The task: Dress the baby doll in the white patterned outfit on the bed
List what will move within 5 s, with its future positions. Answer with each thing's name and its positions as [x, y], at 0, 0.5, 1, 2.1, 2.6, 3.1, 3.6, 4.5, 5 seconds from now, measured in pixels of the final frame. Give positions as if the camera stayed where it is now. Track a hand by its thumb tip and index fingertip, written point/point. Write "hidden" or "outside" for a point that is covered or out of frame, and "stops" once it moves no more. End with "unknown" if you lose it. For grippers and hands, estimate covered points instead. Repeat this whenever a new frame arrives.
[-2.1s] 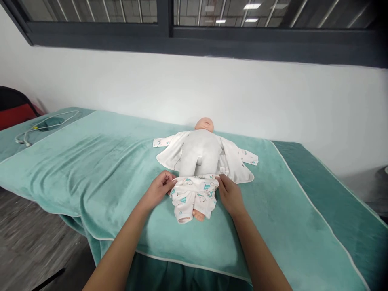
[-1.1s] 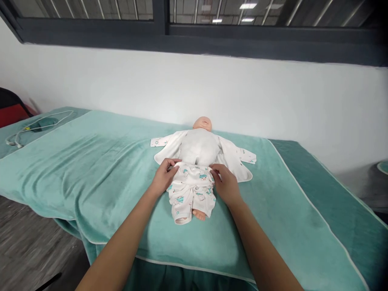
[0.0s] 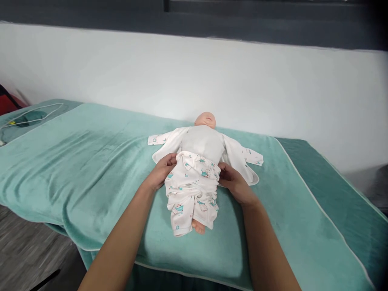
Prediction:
white patterned baby pants: [193, 188] [193, 189] [195, 190] [200, 193] [199, 194] [197, 195] [201, 190] [199, 184] [199, 184]
left hand: [183, 167]/[183, 159] [185, 167]/[188, 160] [187, 171]/[191, 159] [186, 170]/[190, 160] [184, 165]/[184, 162] [183, 153]/[181, 153] [190, 148]/[192, 145] [195, 138]/[195, 139] [193, 136]/[192, 140]
right hand: [215, 180]/[217, 174] [216, 182]/[217, 170] [214, 175]/[220, 171] [221, 167]/[225, 157] [224, 166]/[226, 163] [224, 161]/[228, 164] [225, 152]/[224, 152] [218, 146]/[223, 148] [218, 144]/[221, 147]

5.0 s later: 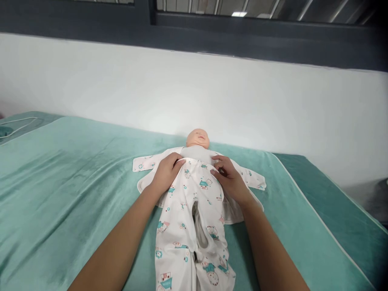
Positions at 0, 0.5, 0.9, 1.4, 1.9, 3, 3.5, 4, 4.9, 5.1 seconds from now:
white patterned baby pants: [192, 225] [195, 216] [194, 213] [196, 207] [195, 210] [195, 212] [197, 216] stops
baby doll: [196, 174] [196, 174] [196, 174] [196, 174] [196, 174] [197, 172] [197, 168] stops
left hand: [184, 159]/[182, 163] [181, 150]/[179, 155] [186, 153]/[186, 158] [181, 144]/[179, 148] [183, 155]/[192, 148] [176, 175]/[177, 167] [179, 178]/[183, 173] [177, 182]/[182, 176] [184, 185]/[187, 178] [187, 184]/[190, 178]
right hand: [213, 169]/[216, 173] [213, 157]/[217, 161] [210, 158]/[206, 160] [212, 150]/[217, 158] [208, 158]/[201, 149] [216, 177]/[213, 180] [218, 180]/[213, 174] [219, 177]/[211, 174] unknown

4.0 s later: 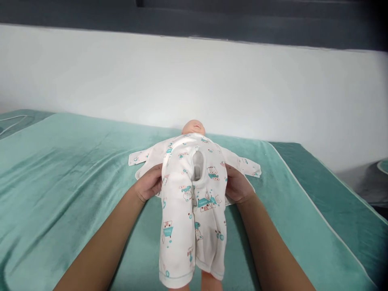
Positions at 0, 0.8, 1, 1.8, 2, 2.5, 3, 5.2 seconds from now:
baby doll: [194, 158] [194, 158] [195, 157] [194, 156] [193, 156] [193, 161] [190, 163] [194, 168]
left hand: [174, 172]/[178, 167] [180, 175]/[184, 169] [183, 173]/[186, 168] [178, 175]/[182, 169] [178, 173]/[181, 170] [180, 171]/[182, 167] [180, 168]/[181, 166] [179, 162]/[181, 158]

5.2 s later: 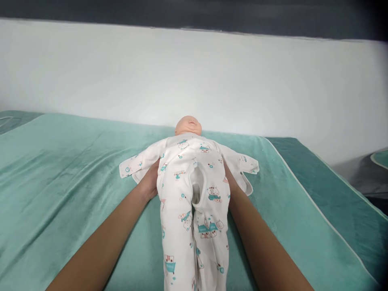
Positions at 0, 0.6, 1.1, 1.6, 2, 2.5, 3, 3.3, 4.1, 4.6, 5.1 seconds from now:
white patterned baby pants: [194, 210] [194, 214] [192, 209] [192, 208] [190, 207] [190, 202] [191, 203] [190, 201] [186, 209] [188, 210] [188, 218]
left hand: [176, 162]/[178, 157] [173, 158]/[177, 158] [173, 164]/[175, 156] [163, 149]/[164, 144] [182, 145]/[176, 147] [177, 141]/[180, 140] [164, 169]/[169, 158] [157, 195]/[165, 185] [164, 281]/[166, 282] outside [129, 278]/outside
right hand: [207, 158]/[207, 157] [207, 156]/[205, 160] [206, 159]/[204, 157] [218, 150]/[215, 148] [200, 148]/[203, 150] [201, 140]/[199, 139] [212, 163]/[207, 152] [215, 196]/[210, 181] outside/[175, 286] outside outside/[214, 277]

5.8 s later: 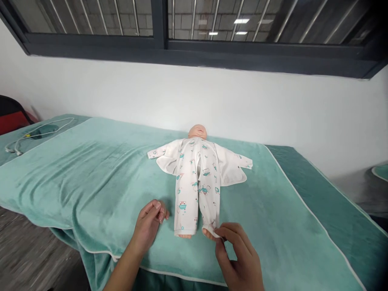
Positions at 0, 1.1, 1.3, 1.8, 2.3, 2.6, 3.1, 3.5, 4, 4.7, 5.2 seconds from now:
left hand: [159, 202]/[161, 214] [158, 201]/[160, 213] [158, 201]/[160, 213] [159, 201]/[162, 213] [160, 200]/[162, 211] [160, 200]/[162, 212] [176, 187]/[177, 186] [180, 175]/[182, 168] [184, 174]/[184, 157] [177, 181]/[177, 181] [161, 174]/[165, 171]
right hand: [219, 237]/[212, 231] [212, 237]/[210, 239] [218, 216]/[215, 214] [202, 196]/[195, 192] [183, 152]/[182, 151] [185, 144]/[186, 144] [215, 159]/[212, 151] [213, 182]/[208, 178] [210, 186]/[205, 182] [211, 190]/[208, 190] [237, 176]/[242, 173]

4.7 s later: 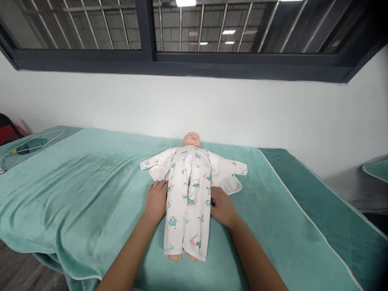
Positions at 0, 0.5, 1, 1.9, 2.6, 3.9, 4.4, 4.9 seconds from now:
left hand: [170, 191]/[170, 191] [154, 185]/[158, 181] [156, 183]/[159, 179] [157, 174]/[150, 172] [191, 173]/[192, 177] [192, 140]/[192, 143] [194, 142]/[193, 143] [193, 144]/[192, 142]
right hand: [205, 199]/[202, 200] [231, 182]/[236, 179] [205, 170]/[203, 162] [210, 158]/[207, 156] [195, 147]/[192, 144] [195, 141]/[195, 144] [195, 143]/[193, 144] [191, 149]/[192, 144]

